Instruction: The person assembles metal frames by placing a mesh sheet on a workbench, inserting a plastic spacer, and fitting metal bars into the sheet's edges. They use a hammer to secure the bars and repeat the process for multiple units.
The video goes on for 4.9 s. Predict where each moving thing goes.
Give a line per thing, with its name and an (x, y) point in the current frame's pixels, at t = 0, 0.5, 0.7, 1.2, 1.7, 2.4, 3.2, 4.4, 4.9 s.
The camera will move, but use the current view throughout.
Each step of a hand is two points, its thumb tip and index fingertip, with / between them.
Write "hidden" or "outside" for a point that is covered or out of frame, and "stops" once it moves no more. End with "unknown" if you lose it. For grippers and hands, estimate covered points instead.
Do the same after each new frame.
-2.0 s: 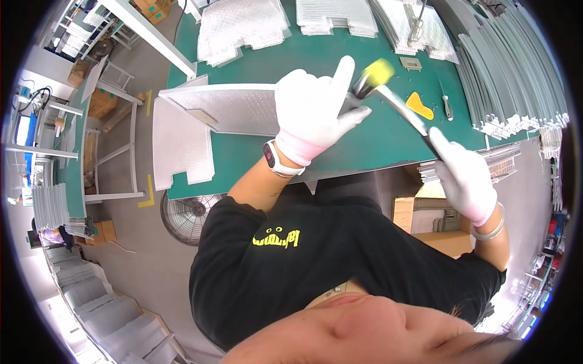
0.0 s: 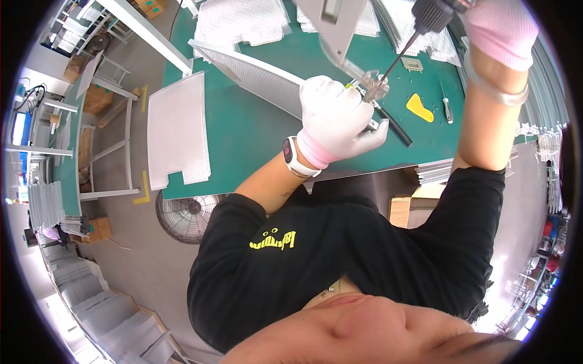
metal-framed mesh filter: (273, 86) (278, 82) (279, 81) (278, 96) (274, 115) (270, 137) (340, 180) (376, 193) (368, 189)
orange drill with grey screw feeder: hidden hidden hidden (418, 60) (381, 42) (426, 1) (404, 41) (414, 54) (410, 48)
left hand: (376, 120)/(365, 113) (380, 122)/(373, 114) (384, 116)/(377, 111) (384, 114)/(382, 110) (379, 120)/(370, 110) (294, 215)/(277, 206) (325, 162)/(314, 158) (347, 181)/(348, 158) (346, 183)/(348, 158)

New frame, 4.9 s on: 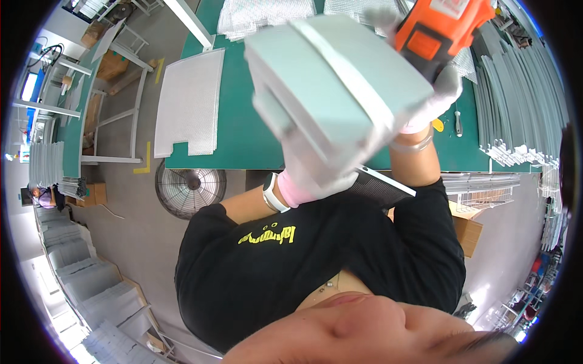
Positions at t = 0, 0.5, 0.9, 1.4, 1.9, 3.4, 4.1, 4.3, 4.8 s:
metal-framed mesh filter: (369, 185) (350, 167) (421, 162) hidden hidden hidden hidden hidden hidden
orange drill with grey screw feeder: (426, 45) (513, 24) stops
notched metal mesh sheet: (189, 104) (189, 104) (189, 104) (195, 98) (187, 103) (289, 113) (295, 111) stops
left hand: (349, 175)/(354, 151) (339, 149)/(339, 130) (312, 130)/(316, 104) (211, 141)/(187, 135) (207, 150)/(183, 136) (250, 23)/(232, 26) (246, 20)/(232, 22) outside outside

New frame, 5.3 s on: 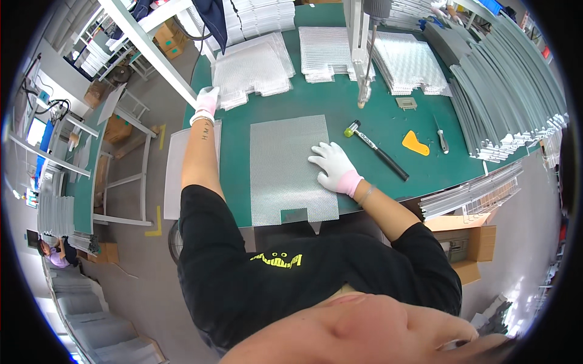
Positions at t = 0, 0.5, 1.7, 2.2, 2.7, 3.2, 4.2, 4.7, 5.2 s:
notched metal mesh sheet: (253, 68) (254, 62) (295, 161) (295, 163) (294, 161) (296, 144) stops
notched metal mesh sheet: (330, 52) (330, 52) (330, 52) (330, 52) (330, 52) (330, 52) (339, 26) (294, 122) (299, 141)
left hand: (219, 85)/(214, 84) (217, 70)/(208, 60) (279, 206)/(259, 185) (280, 207)/(259, 185) (279, 208)/(259, 187) (278, 199)/(272, 177) (281, 184)/(273, 164) (236, 148)/(251, 134) (278, 158)/(251, 136)
right hand: (323, 174)/(313, 158) (329, 169)/(319, 156) (343, 189)/(351, 160) (342, 188)/(345, 167) (341, 189)/(344, 169) (352, 129)/(352, 119) (368, 31)/(388, 32) (340, 131)/(366, 89) (346, 172)/(354, 140)

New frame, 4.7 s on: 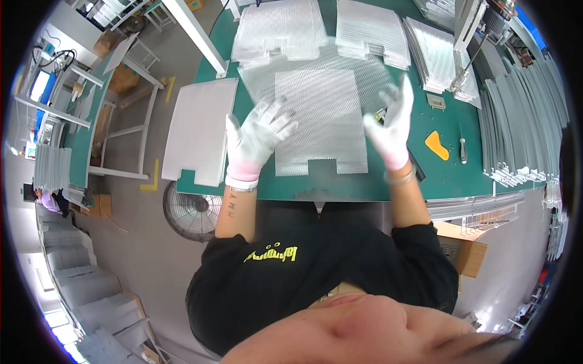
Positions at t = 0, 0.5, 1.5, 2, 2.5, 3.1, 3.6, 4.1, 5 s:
notched metal mesh sheet: (319, 96) (318, 117) (317, 123) (318, 128) stops
notched metal mesh sheet: (278, 29) (278, 29) (278, 29) (278, 29) (273, 31) (273, 40) (319, 91) (316, 120) (312, 121)
left hand: (246, 115)/(265, 101) (291, 131)/(264, 103) (296, 136)/(281, 113) (295, 135)/(287, 113) (297, 137)/(287, 114) (298, 135)/(288, 114) (291, 140)/(277, 118) (283, 137)/(275, 123) (282, 149)/(265, 126)
right hand: (364, 114)/(400, 76) (362, 157)/(375, 125) (355, 157)/(363, 136) (352, 116)/(356, 105) (293, 48)/(308, 36) (318, 2)/outside (393, 101)/(391, 81) (366, 140)/(363, 124) (369, 155)/(367, 136)

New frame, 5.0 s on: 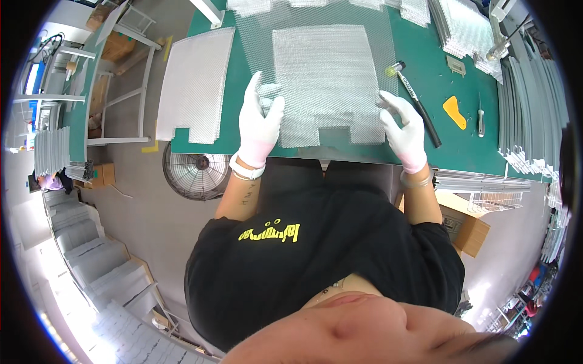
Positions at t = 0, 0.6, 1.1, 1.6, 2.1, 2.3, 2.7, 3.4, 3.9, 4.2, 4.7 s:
notched metal mesh sheet: (319, 68) (318, 81) (329, 85) (329, 85) (327, 87) (323, 91) stops
notched metal mesh sheet: hidden hidden (348, 54) (285, 20) (285, 20) (285, 20) (285, 20) outside outside hidden hidden
left hand: (284, 100)/(264, 75) (286, 121)/(273, 96) (294, 82)/(278, 54) (260, 47)/(235, 29) (296, 136)/(277, 109) (292, 141)/(276, 116) (290, 137)/(275, 112) (307, 142)/(297, 113) (308, 142)/(298, 110) (289, 134)/(267, 105) (285, 127)/(266, 102)
right hand: (383, 112)/(381, 91) (379, 128)/(376, 109) (406, 100)/(407, 78) (372, 44)/(379, 24) (366, 137)/(378, 108) (367, 140)/(378, 113) (374, 128)/(382, 105) outside (357, 45)/(363, 26) (370, 136)/(384, 106) (368, 130)/(380, 105)

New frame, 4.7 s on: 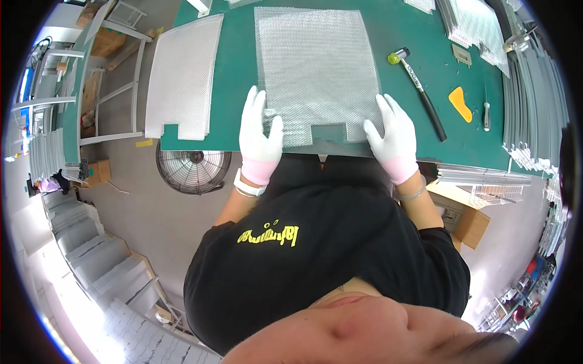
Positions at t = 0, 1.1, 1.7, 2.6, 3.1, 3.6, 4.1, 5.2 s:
notched metal mesh sheet: (317, 76) (328, 77) (322, 82) (321, 86) (325, 85) (327, 79) stops
left hand: (279, 119)/(258, 93) (277, 129)/(266, 97) (289, 130)/(264, 103) (286, 131)/(259, 106) (286, 131)/(262, 106) (280, 128)/(267, 104) (289, 124)/(263, 98) (289, 123)/(260, 93)
right hand: (369, 122)/(382, 95) (387, 114)/(406, 82) (376, 118)/(390, 88) (372, 124)/(386, 97) (374, 131)/(393, 96) (389, 117)/(397, 86) (376, 114)/(391, 85) (374, 114)/(382, 91)

